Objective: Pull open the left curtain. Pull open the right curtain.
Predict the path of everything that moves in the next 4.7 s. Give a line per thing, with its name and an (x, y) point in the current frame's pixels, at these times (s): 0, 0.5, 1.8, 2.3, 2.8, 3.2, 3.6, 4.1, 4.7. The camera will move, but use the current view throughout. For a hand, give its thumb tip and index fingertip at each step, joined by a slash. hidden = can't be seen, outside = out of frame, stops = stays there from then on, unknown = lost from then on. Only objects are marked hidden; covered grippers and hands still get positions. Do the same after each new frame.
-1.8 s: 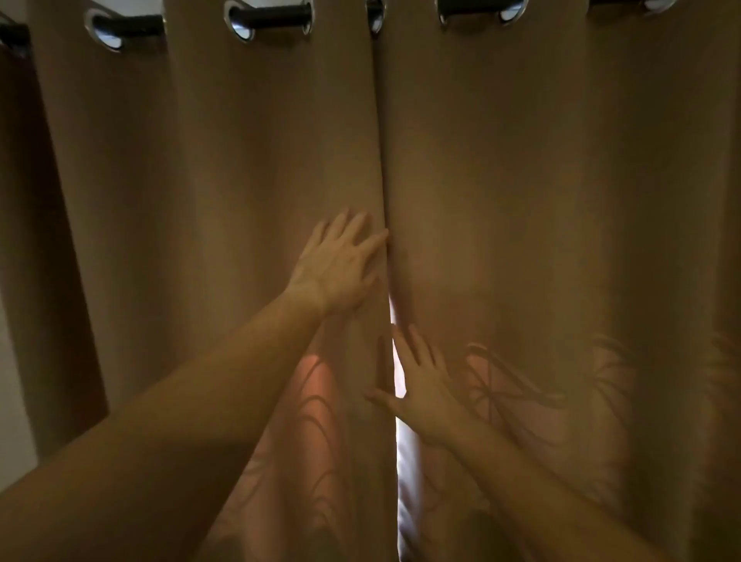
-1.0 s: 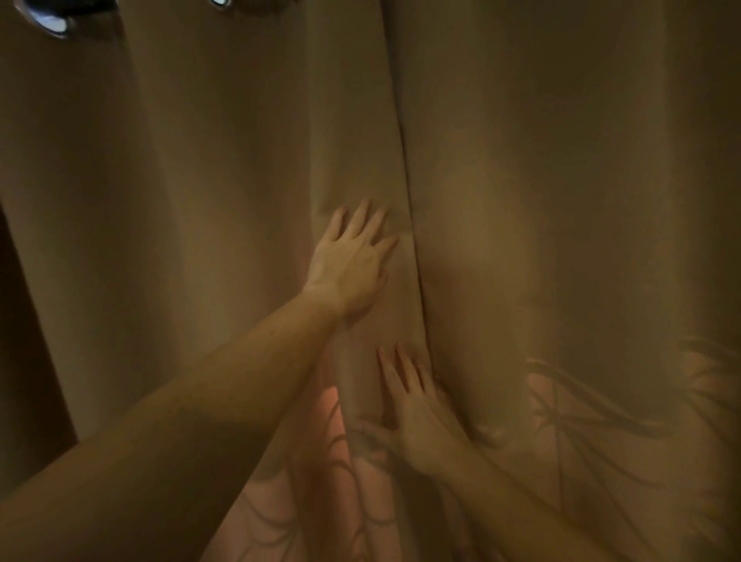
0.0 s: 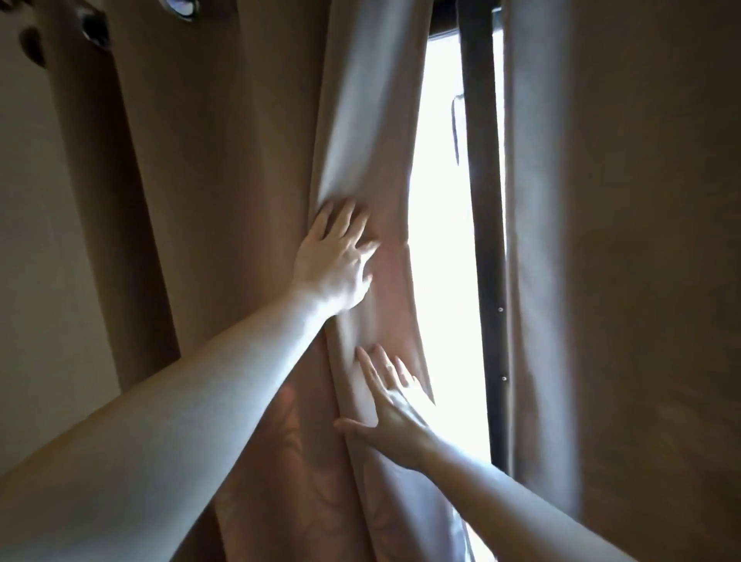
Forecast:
brown curtain panel: (266, 267) (224, 281) (150, 296) (127, 302) (135, 310) (149, 322) (139, 340) (185, 333) (185, 333)
left hand: (373, 272)/(377, 236) (278, 278)/(288, 242) (145, 293)/(158, 266) (118, 297)/(132, 270) (130, 302)/(144, 275) (173, 308)/(184, 278) (222, 303)/(231, 267) (354, 308)/(363, 261) (535, 298)/(542, 240)
right hand: (335, 422)/(361, 344) (234, 415)/(266, 342) (106, 408)/(144, 348) (81, 409)/(120, 349) (100, 419)/(137, 357) (155, 430)/(186, 366) (224, 443)/(247, 371) (345, 441)/(362, 363) (505, 441)/(517, 361)

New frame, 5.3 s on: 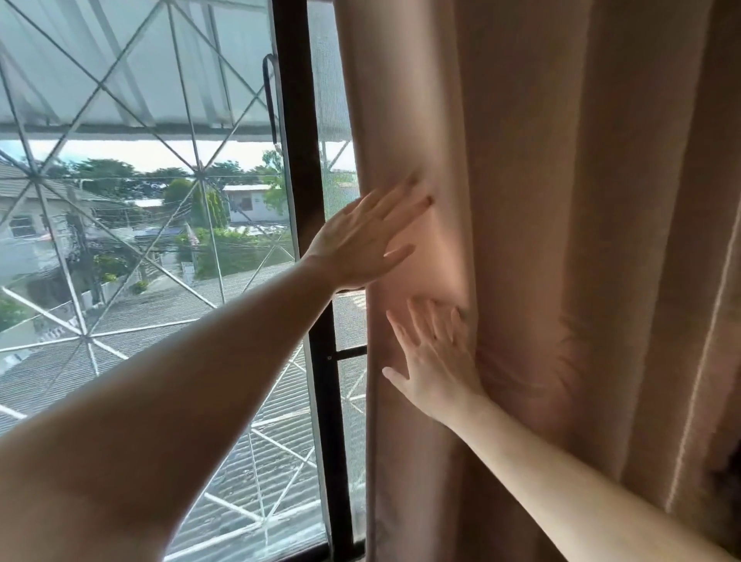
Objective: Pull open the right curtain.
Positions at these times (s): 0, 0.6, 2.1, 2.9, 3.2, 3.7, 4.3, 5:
brown curtain panel: (550, 278) (578, 280) (690, 243) (716, 242) (735, 236) (740, 228) outside (739, 246)
left hand: (417, 244)/(429, 192) (467, 240)/(481, 192) (593, 220)/(606, 180) (640, 214)/(654, 179) (657, 211)/(667, 179) (674, 210)/(679, 179) (686, 205)/(694, 174) (673, 219)/(682, 188)
right hand: (382, 366)/(393, 307) (436, 352)/(452, 302) (549, 312)/(563, 272) (613, 311)/(615, 273) (631, 309)/(633, 269) (646, 305)/(650, 265) (654, 298)/(661, 262) (643, 318)/(650, 279)

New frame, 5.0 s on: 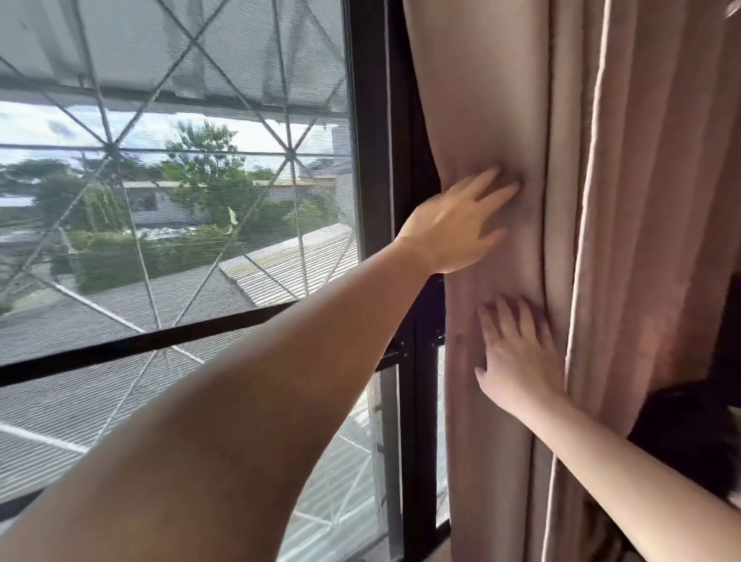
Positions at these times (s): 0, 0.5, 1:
brown curtain panel: (585, 272) (536, 323) (520, 363)
left hand: (501, 229)/(512, 181) (446, 257)/(463, 193) (378, 295)/(390, 223)
right hand: (482, 371)/(489, 313) (435, 423)/(441, 354) (389, 462)/(388, 377)

